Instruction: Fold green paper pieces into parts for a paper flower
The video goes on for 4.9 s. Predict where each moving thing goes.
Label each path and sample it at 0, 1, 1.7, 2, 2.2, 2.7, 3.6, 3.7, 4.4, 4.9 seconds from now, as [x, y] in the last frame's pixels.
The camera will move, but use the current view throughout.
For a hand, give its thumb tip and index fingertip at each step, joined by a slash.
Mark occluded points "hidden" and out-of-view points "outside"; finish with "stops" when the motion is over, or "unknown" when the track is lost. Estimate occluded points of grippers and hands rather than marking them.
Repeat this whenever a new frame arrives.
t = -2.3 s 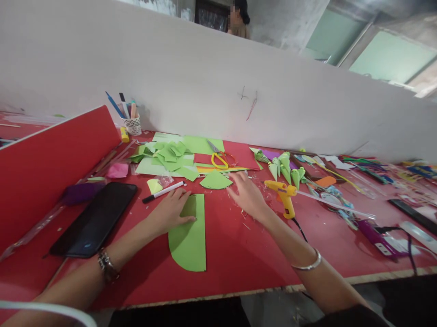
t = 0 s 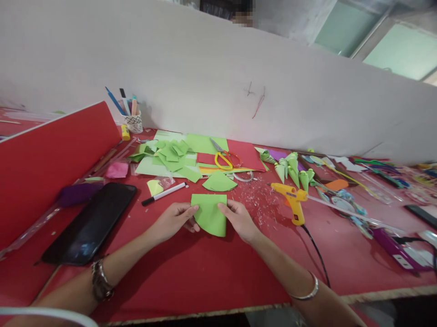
green paper piece with curved edge: [210, 213] [206, 222] [209, 228] [207, 226] [207, 224] [205, 218] [201, 210] [200, 209] [205, 236] [216, 250]
left hand: [202, 207]/[195, 221] [208, 218]/[203, 227] [208, 222]/[200, 236] [206, 219]/[199, 233] [207, 219]/[203, 229] [208, 219]/[199, 235] [205, 214]/[198, 231] [204, 213]/[199, 226] [205, 222]/[205, 227] [211, 222]/[208, 232]
right hand: [219, 204]/[211, 205] [213, 213]/[208, 216] [220, 205]/[223, 220] unknown

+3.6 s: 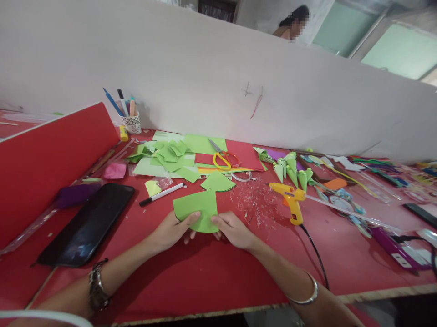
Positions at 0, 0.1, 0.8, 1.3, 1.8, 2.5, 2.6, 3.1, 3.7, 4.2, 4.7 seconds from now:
green paper piece with curved edge: [198, 210] [197, 209] [202, 236] [212, 249] [205, 232] [205, 231] [204, 231] [205, 244] [204, 231] [216, 215] [214, 219]
left hand: [202, 214]/[196, 232] [201, 213]/[197, 227] [202, 223]/[202, 227] [208, 222]/[205, 232] [200, 215]/[199, 220] [173, 193]/[172, 199] [176, 192]/[179, 196] [208, 219]/[193, 230] [203, 212]/[204, 215] [187, 200]/[189, 205] [210, 226]/[198, 238]
right hand: [211, 217]/[217, 237] [210, 217]/[219, 236] [215, 226]/[224, 236] [224, 220]/[225, 228] [221, 217]/[221, 221] [223, 212]/[227, 223] [223, 211]/[226, 222] [219, 219]/[221, 228] [214, 216]/[216, 222] [235, 204]/[238, 216] [205, 251]/[215, 197]

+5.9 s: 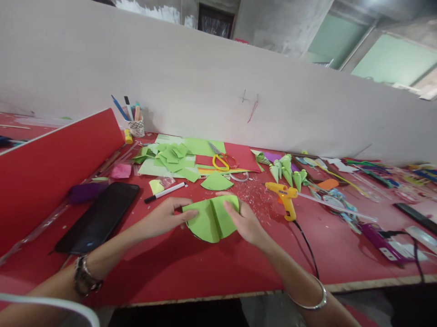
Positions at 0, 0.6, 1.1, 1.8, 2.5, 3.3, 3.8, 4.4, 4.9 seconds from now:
green paper quarter circle: [217, 183] [217, 183] [217, 183] [217, 183] [217, 183] [213, 184] [211, 185] [202, 171] [156, 180]
green paper piece with curved edge: [208, 220] [208, 225] [210, 226] [205, 230] [206, 231] [204, 229] stops
green paper quarter circle: hidden hidden hidden [228, 224] [239, 217] [215, 182] [213, 181] [204, 169] [159, 177]
left hand: [198, 212]/[191, 222] [188, 218]/[201, 212] [202, 224]/[207, 210] [202, 225]/[208, 210] [201, 224]/[207, 210] [200, 223]/[199, 206] [200, 223]/[200, 206] stops
right hand: [224, 202]/[216, 198] [227, 211]/[226, 196] [230, 219]/[226, 204] [238, 221]/[236, 206] [251, 212]/[250, 197] [219, 186]/[224, 171] [220, 184]/[219, 171] [214, 166]/[210, 163] [172, 174]/[169, 168]

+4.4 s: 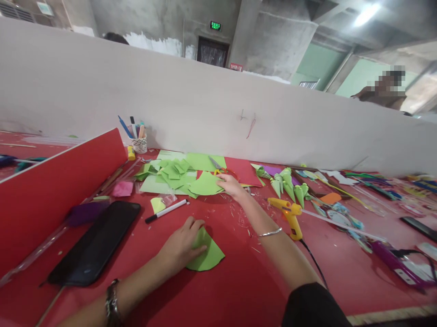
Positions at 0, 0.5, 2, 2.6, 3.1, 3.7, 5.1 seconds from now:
green paper quarter circle: [205, 187] [158, 197] [116, 204] stops
green paper piece with curved edge: [206, 253] [207, 251] [194, 221] [195, 219] [196, 220] [195, 222] [140, 196]
green paper quarter circle: [207, 184] [162, 194] [126, 202] [126, 202] [126, 202] [126, 202] hidden
square green paper sheet: [205, 162] [205, 162] [205, 162] [205, 160] [207, 156] [210, 150] [226, 178]
left hand: [203, 244]/[205, 227] [200, 242]/[202, 226] [184, 221]/[190, 201] [182, 220]/[186, 200] [183, 221]/[187, 201] [184, 223]/[187, 202] [133, 189]/[128, 172]
right hand: [216, 182]/[212, 178] [174, 191]/[172, 184] [208, 177]/[207, 167] [198, 170]/[200, 165] unknown

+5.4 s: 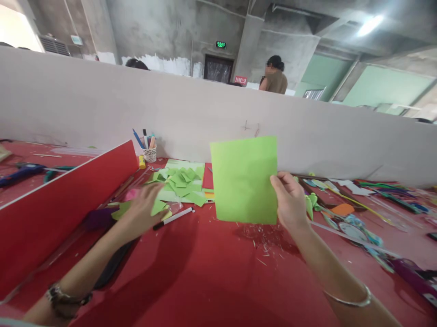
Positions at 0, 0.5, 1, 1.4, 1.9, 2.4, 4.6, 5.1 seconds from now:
square green paper sheet: [244, 180] [219, 225] [221, 234] [227, 255] [215, 269] [189, 266] [221, 262] [218, 261]
left hand: [165, 207]/[165, 186] [203, 215]/[207, 209] unknown
right hand: [269, 179]/[266, 183] [213, 241]/[206, 228] [238, 198]/[234, 203] [218, 232]/[219, 239] [235, 227]/[236, 235] [252, 207]/[247, 211] [195, 189]/[196, 187] [196, 169]/[197, 165]

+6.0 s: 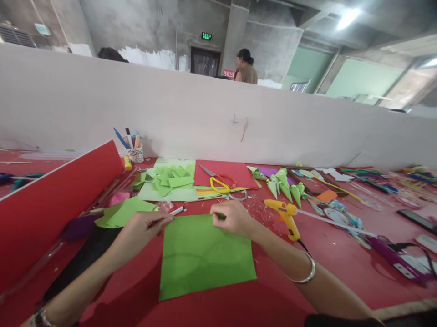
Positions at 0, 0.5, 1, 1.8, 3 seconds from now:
square green paper sheet: [206, 253] [191, 250] [205, 233] [196, 264] [196, 261]
left hand: [172, 219]/[167, 233] [162, 215]/[166, 213] [167, 227]/[166, 234] [219, 245]/[197, 252] [203, 222]/[195, 244]
right hand: [216, 218]/[216, 224] [232, 212]/[226, 206] [231, 208]/[232, 216] [196, 266]/[203, 241] [197, 245]/[202, 238]

